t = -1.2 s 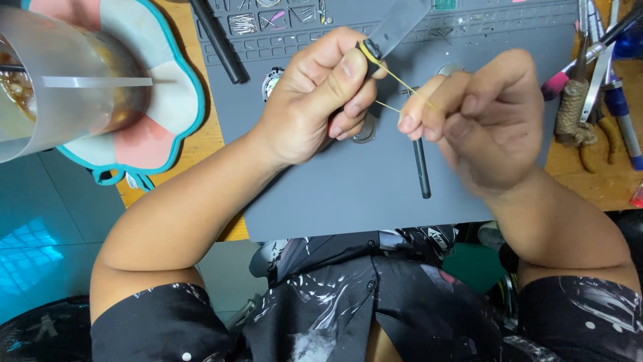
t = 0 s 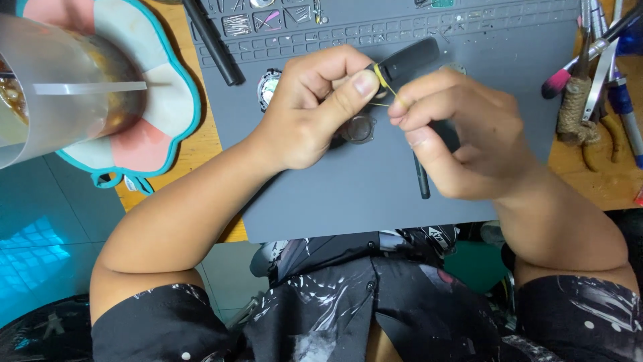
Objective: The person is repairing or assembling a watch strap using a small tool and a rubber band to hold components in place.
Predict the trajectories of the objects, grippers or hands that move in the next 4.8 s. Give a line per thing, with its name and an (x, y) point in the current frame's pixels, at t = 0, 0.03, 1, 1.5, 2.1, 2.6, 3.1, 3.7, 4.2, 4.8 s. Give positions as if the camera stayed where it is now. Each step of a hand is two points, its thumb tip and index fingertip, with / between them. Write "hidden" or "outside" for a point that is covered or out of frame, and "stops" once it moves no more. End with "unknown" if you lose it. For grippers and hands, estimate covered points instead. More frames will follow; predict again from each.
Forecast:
black watch strap: (390, 71) (392, 74) (383, 55) (380, 51) (377, 48) (402, 105) (411, 160) (407, 147) (407, 104) (395, 70)
yellow rubber band: (387, 86) (388, 89) (383, 79) (384, 68) (385, 72) (396, 132) (399, 161) (404, 140) (421, 98) (389, 83)
left hand: (368, 78)/(369, 101) (368, 81)/(372, 101) (364, 71)/(376, 96) (366, 65)/(372, 80) (360, 56)/(363, 83) (376, 111)/(380, 130) (382, 163)/(406, 162) (389, 145)/(397, 132) (365, 88)/(387, 90) (360, 83)/(371, 69)
right hand: (412, 119)/(409, 130) (413, 121)/(410, 130) (406, 141)/(428, 134) (399, 111)/(420, 67) (380, 142)/(384, 116) (385, 213)/(380, 200) (479, 211)/(448, 208) (501, 109)/(464, 73) (551, 99)/outside (395, 151)/(392, 147)

